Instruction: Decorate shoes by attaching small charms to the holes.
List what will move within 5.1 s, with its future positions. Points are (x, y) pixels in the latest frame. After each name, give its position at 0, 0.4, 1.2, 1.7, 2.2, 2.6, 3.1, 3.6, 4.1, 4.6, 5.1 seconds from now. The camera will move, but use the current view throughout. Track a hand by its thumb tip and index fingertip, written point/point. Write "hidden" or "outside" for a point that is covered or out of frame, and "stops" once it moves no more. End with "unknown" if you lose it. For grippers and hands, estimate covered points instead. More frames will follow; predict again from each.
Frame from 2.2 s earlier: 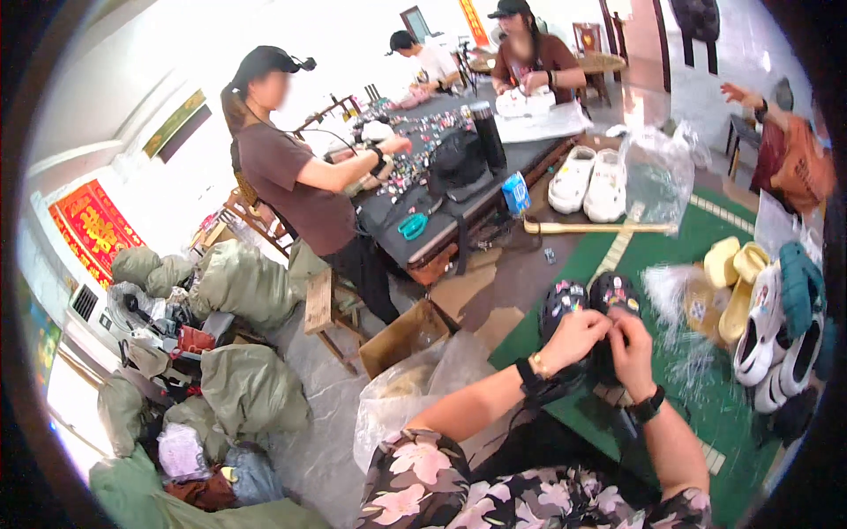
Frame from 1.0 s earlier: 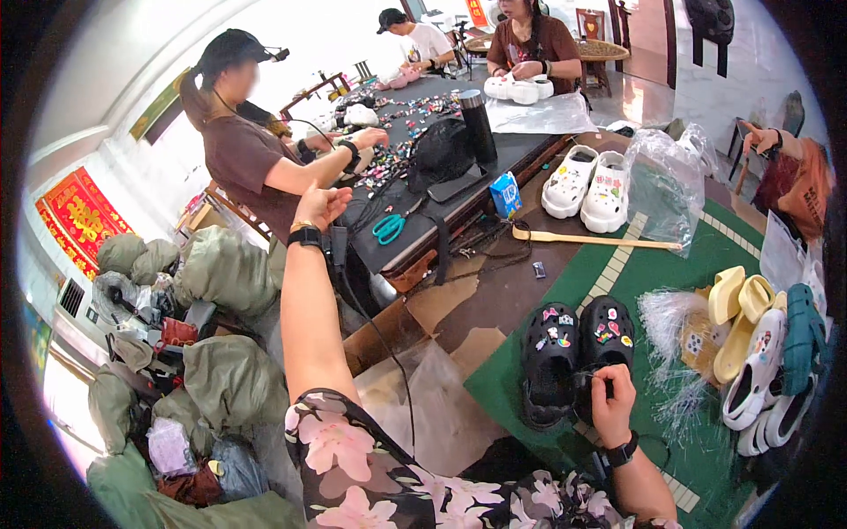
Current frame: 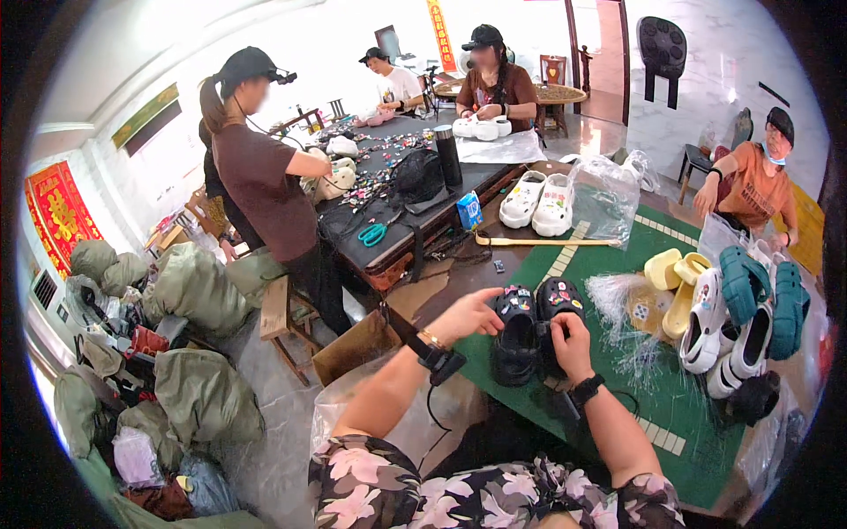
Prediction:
thin plastic tag fastener: hidden hidden (549, 313) (550, 316) (547, 318) (549, 319) (547, 321) (547, 321) (547, 321) (554, 321) (554, 330)
left hand: (493, 317)/(501, 292) (512, 349)/(517, 331) (543, 317)/(544, 300) (543, 315)/(545, 317) (543, 318)/(542, 317) (543, 317)/(543, 315) (540, 319)/(540, 316) (540, 321)/(539, 318) (542, 319)/(541, 319) (549, 322)/(549, 326) (553, 334)/(552, 337)

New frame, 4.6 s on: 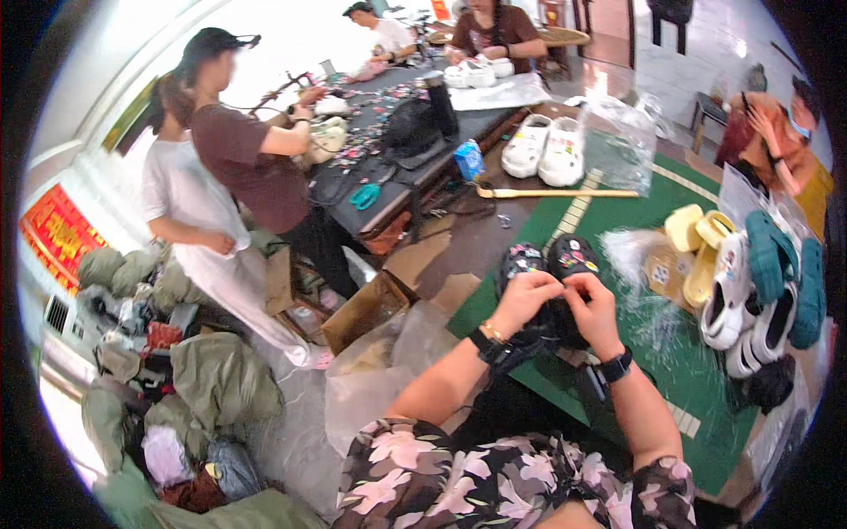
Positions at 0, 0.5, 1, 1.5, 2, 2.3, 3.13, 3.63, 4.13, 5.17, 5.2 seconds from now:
pair of black clogs with charms: (548, 288) (545, 287) (545, 289) (544, 291) (545, 292) (547, 299) (527, 292) (623, 385) (675, 401) (731, 415) (731, 408)
large translucent plastic sack: (390, 377) (390, 377) (390, 377) (390, 377) (390, 377) (390, 377) (386, 401) (404, 385) (399, 378) (408, 385) (402, 386)
left hand: (558, 285)/(558, 289) (563, 298)/(561, 302) (560, 287)/(554, 285) (562, 297)/(555, 295) (535, 279)/(531, 281) (482, 280)/(479, 271) (392, 389)/(394, 393) (430, 384)/(430, 372) (423, 399)/(420, 396) (441, 416)/(438, 406) (446, 420)/(448, 410)
right hand: (567, 289)/(569, 283) (569, 293)/(569, 279) (567, 291)/(570, 287) (563, 302)/(570, 297) (577, 292)/(583, 274) (580, 304)/(588, 275) (526, 348)/(531, 330) (657, 420)/(680, 389) unknown

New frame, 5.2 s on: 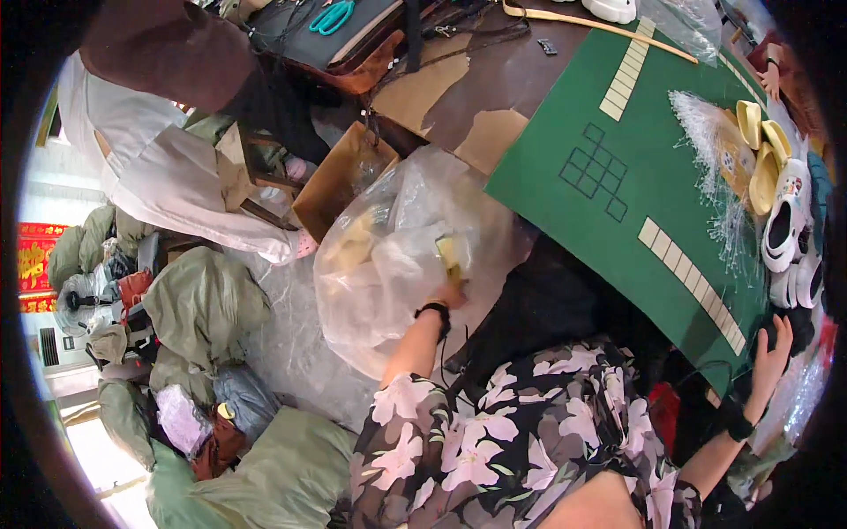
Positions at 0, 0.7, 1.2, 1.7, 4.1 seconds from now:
left hand: (465, 295)/(465, 281) (463, 276)/(430, 256) (468, 267)/(458, 251) (442, 255)/(433, 255) (497, 245)/(497, 242)
right hand: (769, 333)/(779, 317) (711, 324)/(719, 300) (714, 322)/(721, 304) (711, 312)/(716, 297) (704, 318)/(711, 299)

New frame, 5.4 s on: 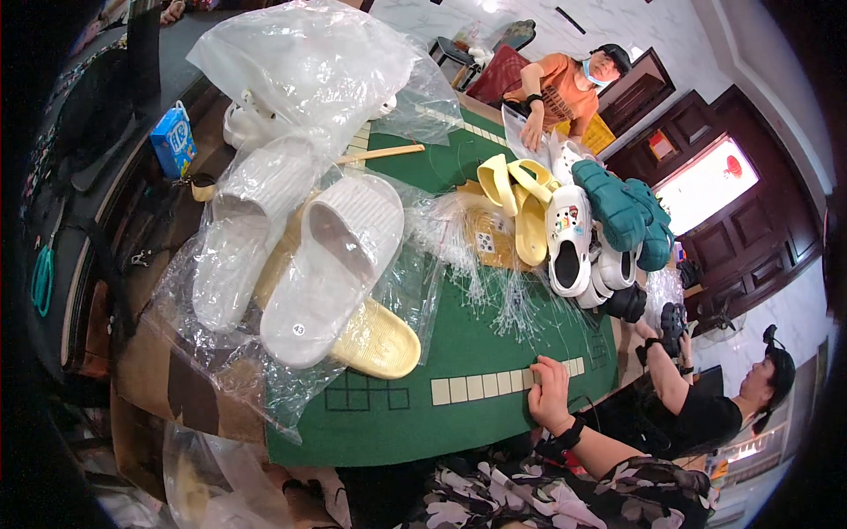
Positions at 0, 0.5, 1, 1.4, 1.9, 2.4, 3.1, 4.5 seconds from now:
pair of pale yellow slides: hidden hidden hidden hidden (266, 470) (257, 463) (442, 460) (495, 400)
clear plastic bag with label: hidden hidden hidden hidden hidden (243, 458) (558, 430) (579, 386)
large translucent plastic sack: (218, 483) (218, 483) (218, 483) (218, 483) (243, 509) (304, 526) stops
left hand: (316, 436)/(315, 431) (308, 429)/(305, 427) (293, 464)/(290, 464) (291, 467)/(288, 469) (274, 485)/(268, 485) (250, 486)/(248, 484) (386, 518)/(370, 506) (438, 327)/(416, 299)

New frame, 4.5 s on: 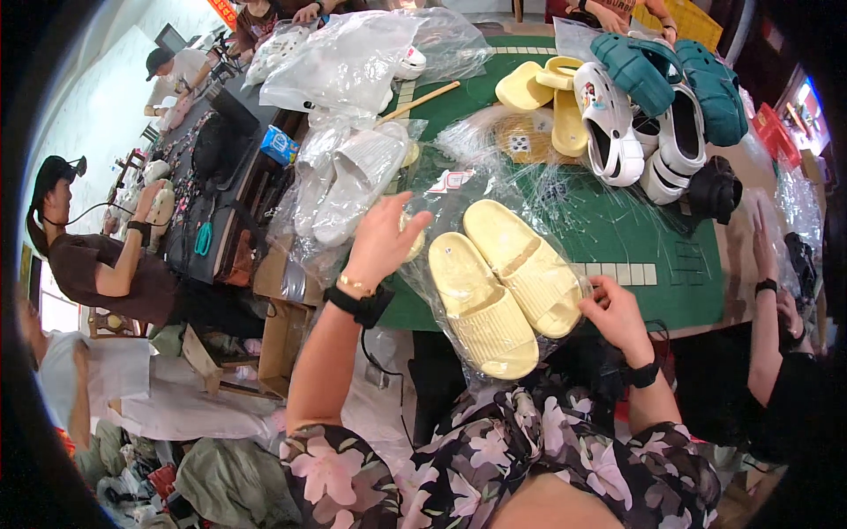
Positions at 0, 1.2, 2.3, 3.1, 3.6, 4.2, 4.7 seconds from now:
pair of pale yellow slides: (503, 287) (532, 286) (501, 254) stops
clear plastic bag with label: (483, 245) (503, 263) (517, 309) stops
pair of grey slides: (347, 179) (347, 179) (347, 179) (352, 179) (352, 171) (359, 172) (426, 204)
clear plastic bag: (339, 188) (339, 188) (339, 188) (344, 191) (349, 181) (357, 180) (422, 194)
left hand: (417, 209)/(402, 191) (536, 296)/(526, 274) (494, 254)/(494, 229) (332, 221)/(320, 210) (336, 209)/(328, 194) (330, 175)/(325, 172) (383, 206)/(380, 194)
right hand: (582, 304)/(591, 284) (600, 275)/(604, 263) (626, 230)/(630, 220) (550, 211)/(550, 201) (562, 222)/(562, 213) (576, 222)/(576, 215) (527, 159)/(520, 161)

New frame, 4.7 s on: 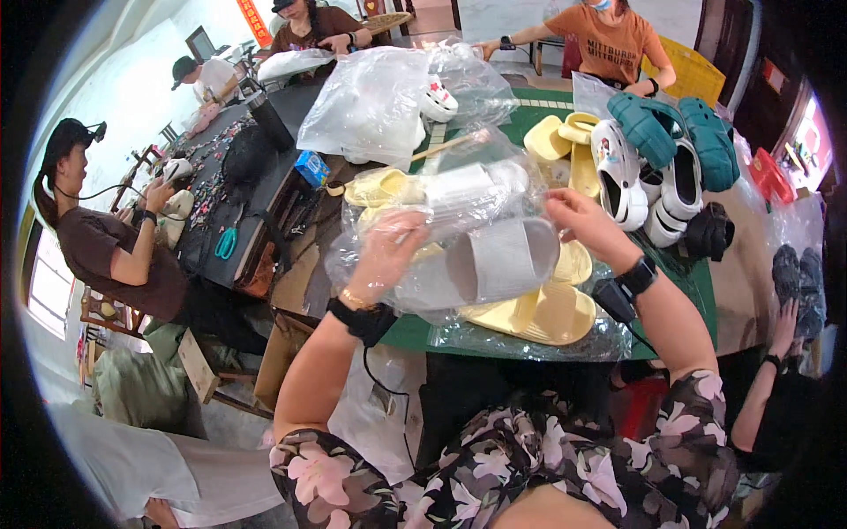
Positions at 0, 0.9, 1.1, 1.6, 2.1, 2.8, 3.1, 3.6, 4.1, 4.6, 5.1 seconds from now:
pair of grey slides: (463, 235) (428, 233) (382, 213) (518, 275) (503, 278) stops
clear plastic bag: (457, 227) (550, 202) (573, 223) (676, 196) (701, 210) (641, 136) (606, 63) (524, 194) (539, 87) (579, 66) (771, 205)
pair of yellow slides: (384, 196) (384, 196) (384, 196) (384, 196) (402, 219) (356, 173) (408, 222) (436, 242) (470, 166) (422, 200) (368, 259)
clear plastic bag: (422, 246) (422, 246) (422, 246) (422, 246) (409, 218) (348, 164) (417, 184) (447, 189) (443, 118) (520, 70) (760, 205)
left hand: (423, 234)/(420, 223) (398, 246)/(401, 235) (338, 232)/(342, 214) (496, 272)/(505, 267) (361, 216)/(353, 226) (320, 130)/(328, 119) (394, 135)/(409, 131) (436, 153)/(441, 135) (391, 253)/(373, 217) (402, 234)/(388, 221) (318, 258)/(324, 251)
right hand: (551, 203)/(543, 205) (636, 234)/(629, 243) (658, 249)/(652, 253) (754, 209)/(747, 194) (775, 214)/(772, 200) (663, 89)/(656, 81) (570, 116)/(556, 105) (484, 175)/(491, 171) (477, 23)/(481, 21) outside (733, 135)/(747, 122)

